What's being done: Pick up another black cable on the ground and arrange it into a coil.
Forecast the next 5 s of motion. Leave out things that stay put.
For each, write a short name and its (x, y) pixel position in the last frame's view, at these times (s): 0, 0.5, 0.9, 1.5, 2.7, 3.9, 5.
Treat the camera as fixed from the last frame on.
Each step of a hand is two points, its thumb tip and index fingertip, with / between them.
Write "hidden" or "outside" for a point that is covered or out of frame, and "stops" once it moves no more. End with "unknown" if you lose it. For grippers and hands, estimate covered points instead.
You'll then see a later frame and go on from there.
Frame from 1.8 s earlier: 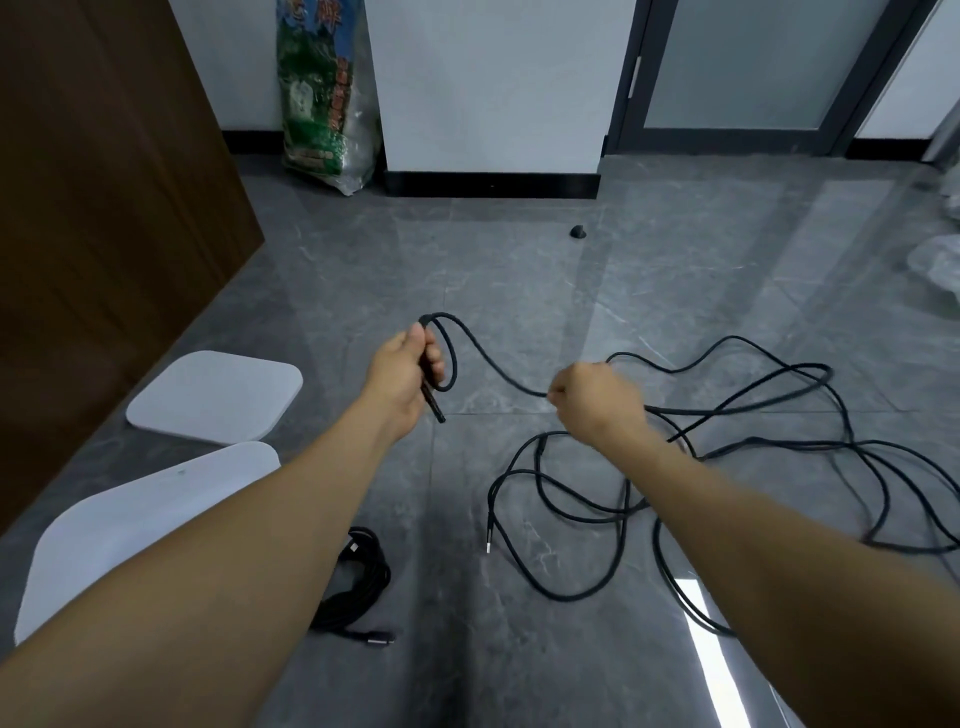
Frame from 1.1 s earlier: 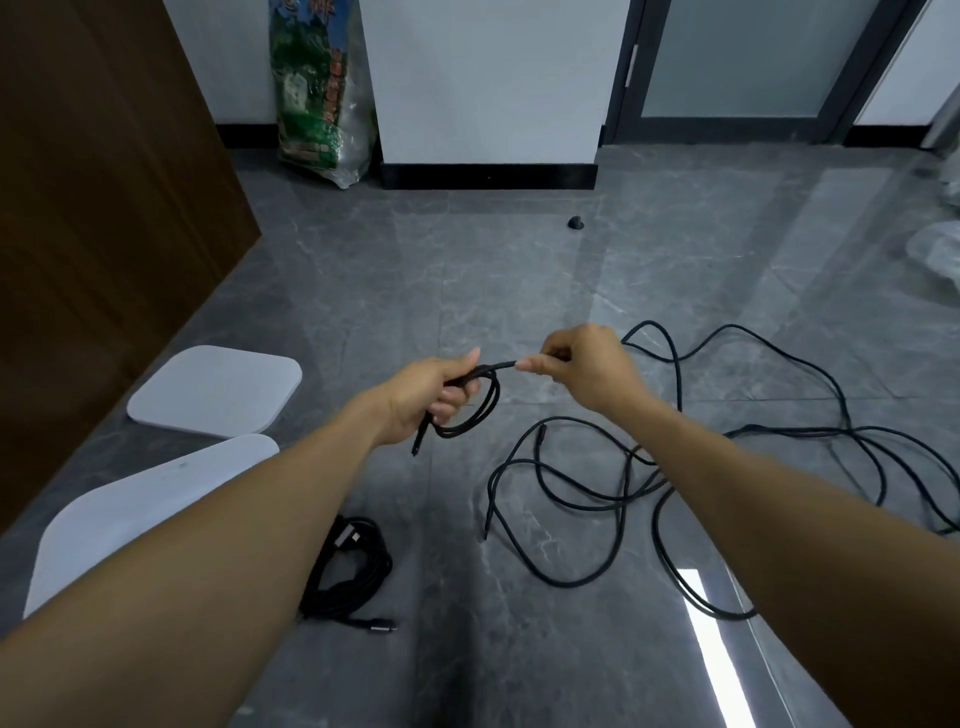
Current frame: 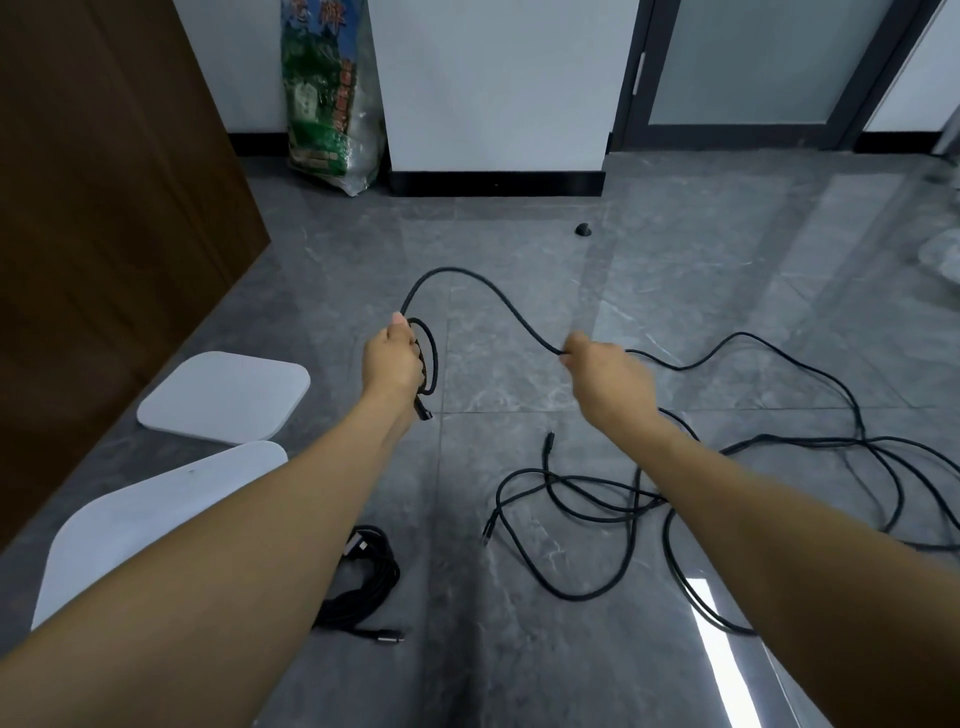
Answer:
shorter black cable: (498, 293) (457, 393) (500, 413) (483, 352) (503, 402) (432, 376) (488, 445)
left hand: (392, 317)/(405, 343) (383, 300)/(408, 330) (488, 326)/(499, 363) (435, 325)/(431, 349) (500, 354)/(482, 393) (405, 332)/(390, 357) (521, 354)/(506, 404)
right hand: (583, 354)/(577, 357) (527, 445)/(531, 435) (496, 350)/(500, 380) (537, 340)/(543, 367) (514, 355)/(531, 367) (505, 412)/(512, 410) (484, 408)/(486, 404)

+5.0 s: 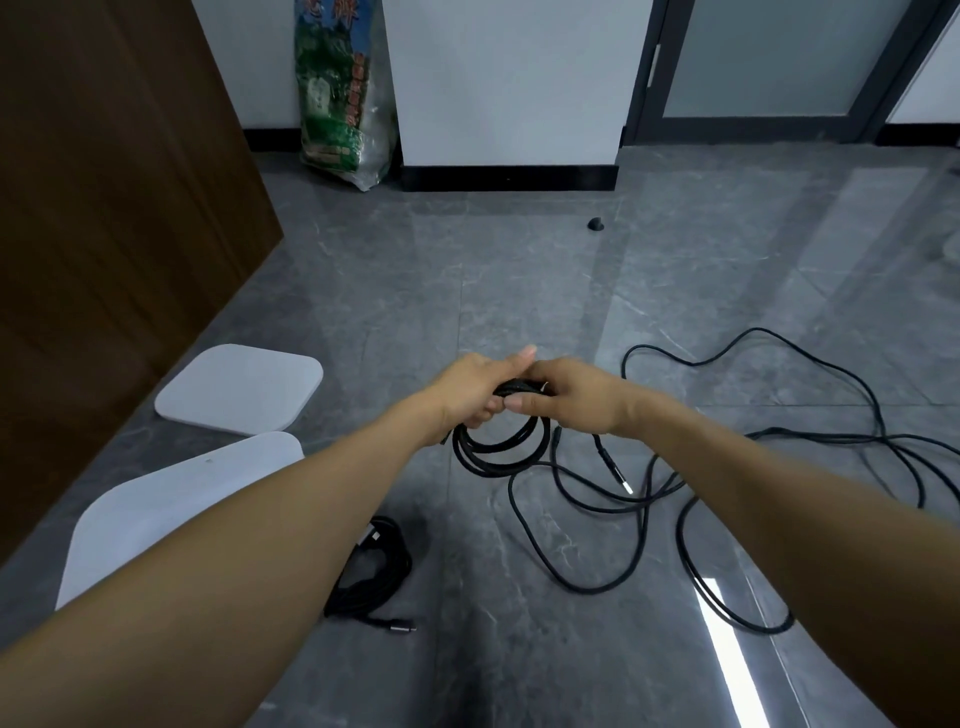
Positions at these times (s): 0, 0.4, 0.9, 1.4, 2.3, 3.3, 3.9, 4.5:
shorter black cable: (502, 435) (520, 411) (535, 422) (516, 397) (501, 381) (500, 380) (505, 386) (507, 367)
left hand: (536, 345)/(520, 394) (521, 354)/(515, 381) (540, 341)/(527, 386) (509, 322)/(504, 368) (502, 319)/(475, 339) (509, 332)/(498, 352) (509, 320)/(507, 361) (499, 312)/(484, 337)
right hand: (499, 399)/(500, 395) (532, 368)/(547, 392) (548, 348)/(548, 347) (518, 369)/(516, 372) (528, 364)/(548, 379) (541, 334)/(549, 350) (526, 344)/(545, 327) (526, 342)/(510, 334)

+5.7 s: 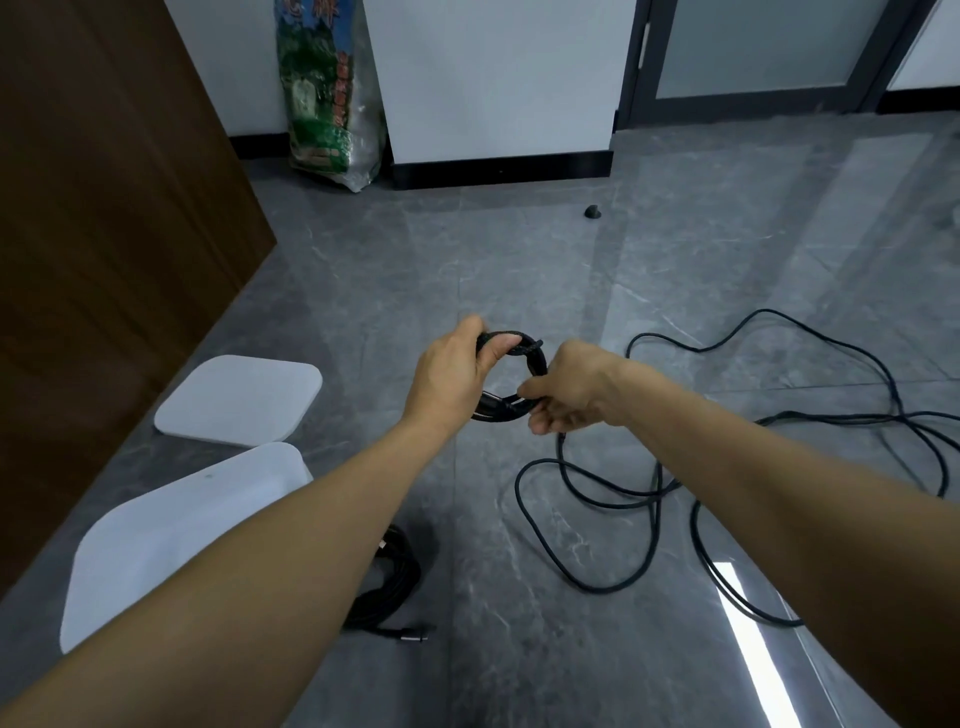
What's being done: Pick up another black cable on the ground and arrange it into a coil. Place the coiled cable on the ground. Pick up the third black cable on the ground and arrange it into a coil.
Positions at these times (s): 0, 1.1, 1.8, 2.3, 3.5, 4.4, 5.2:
shorter black cable: (507, 378) (505, 349) (520, 349) (509, 413) (396, 462) (421, 461) (421, 461)
long black cable: (833, 420) (833, 420) (833, 420) (833, 420) (833, 420) (833, 420) (906, 446)
left hand: (511, 328)/(483, 347) (449, 310)/(473, 344) (472, 307)/(493, 347) (472, 369)/(489, 400) (405, 488)/(402, 475) (640, 503)/(625, 470) (656, 458)/(656, 443)
right hand: (521, 389)/(533, 406) (544, 327)/(539, 336) (528, 331)/(530, 347) (516, 402)/(522, 412) (428, 461)/(449, 463) (710, 488)/(695, 473) (709, 428)/(712, 426)

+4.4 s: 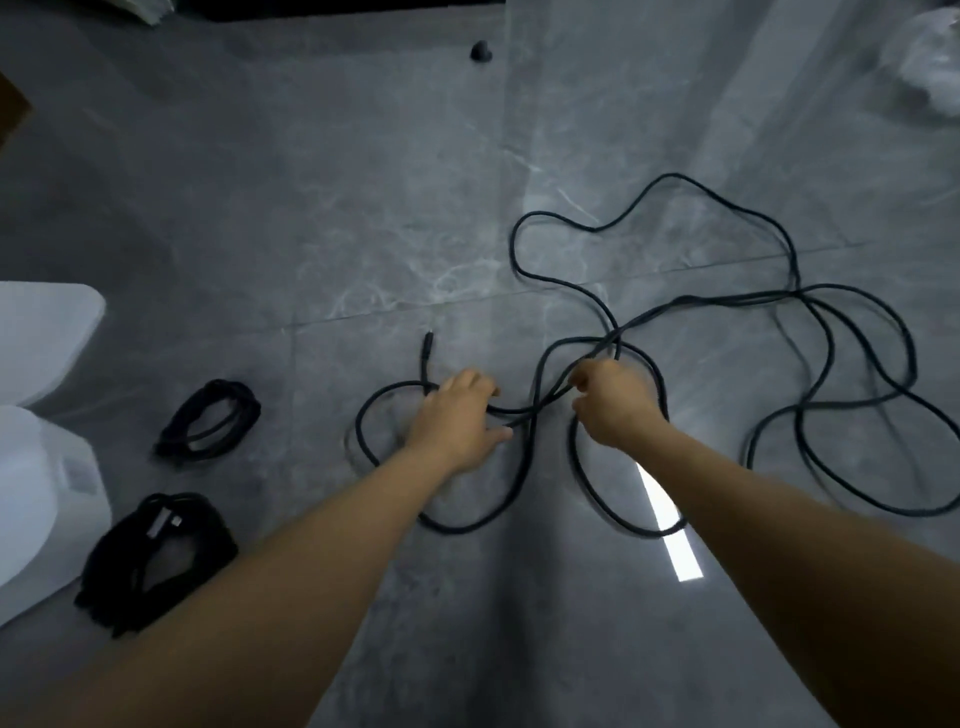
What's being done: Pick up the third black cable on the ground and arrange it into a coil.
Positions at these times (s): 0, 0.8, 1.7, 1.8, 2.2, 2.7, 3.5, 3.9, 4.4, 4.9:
long black cable: (660, 312) (678, 321) (595, 357) (590, 357) (590, 360) (590, 355) (593, 355) (593, 359) (587, 357) (587, 350)
left hand: (510, 422)/(496, 384) (508, 377)/(510, 357) (495, 278)/(483, 289) (482, 282)/(478, 315) (475, 307)/(468, 319) (443, 262)/(459, 274) (517, 248)/(511, 264) (503, 202)/(508, 281) (418, 182)/(441, 220) (499, 195)/(509, 250)
right hand: (587, 397)/(574, 380) (574, 332)/(581, 327) (612, 281)/(601, 289) (599, 310)/(591, 307) (599, 272)/(601, 312) (593, 293)/(607, 323) (685, 159)/(681, 200) (592, 232)/(608, 266) (702, 181)/(698, 251) (822, 168)/(766, 187)

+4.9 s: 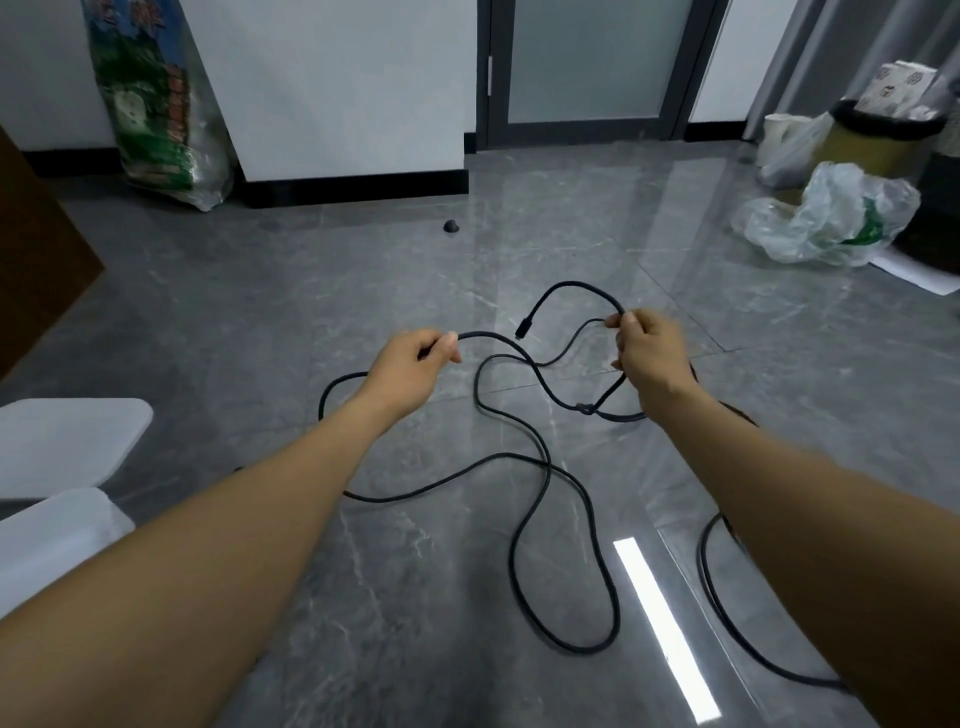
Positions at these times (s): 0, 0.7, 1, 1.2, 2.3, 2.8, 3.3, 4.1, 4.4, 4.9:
long black cable: (540, 438) (537, 446) (529, 409) (531, 314) hidden hidden hidden hidden hidden hidden
left hand: (454, 330)/(462, 360) (503, 345)/(499, 373) (461, 300)/(461, 332) (444, 139)/(444, 163) unknown
right hand: (628, 312)/(604, 322) (506, 328)/(519, 372) (547, 299)/(538, 327) (571, 203)/(579, 242) unknown

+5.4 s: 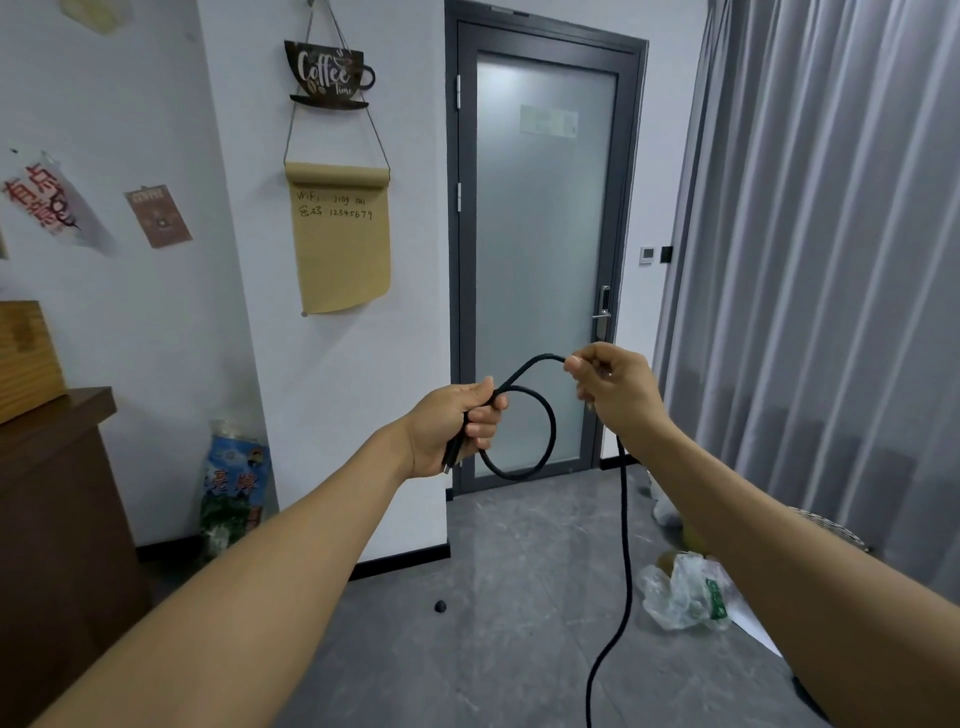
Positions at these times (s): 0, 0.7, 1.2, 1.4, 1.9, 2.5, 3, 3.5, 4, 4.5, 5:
long black cable: (626, 525) (587, 533) (592, 542) (573, 532) (569, 528) (633, 556) (635, 539) (533, 521) (567, 499) (578, 499) (631, 506)
left hand: (494, 376)/(503, 407) (396, 339)/(391, 359) (407, 324)/(414, 357) (445, 329)/(450, 363) (509, 372)/(498, 408) (431, 364)/(397, 380) (383, 342)/(372, 380) (469, 367)/(481, 402) (499, 360)/(506, 394) (512, 364)/(491, 399) (367, 351)/(360, 366)
right hand: (566, 355)/(565, 369) (553, 413)/(551, 435) (539, 408)/(540, 420) (514, 419)/(501, 426) (494, 408)/(530, 391) (583, 421)/(592, 443) (567, 410)/(556, 420) (477, 403)/(477, 408) (507, 358)/(504, 369) (513, 366)/(528, 383) (573, 413)/(573, 427)

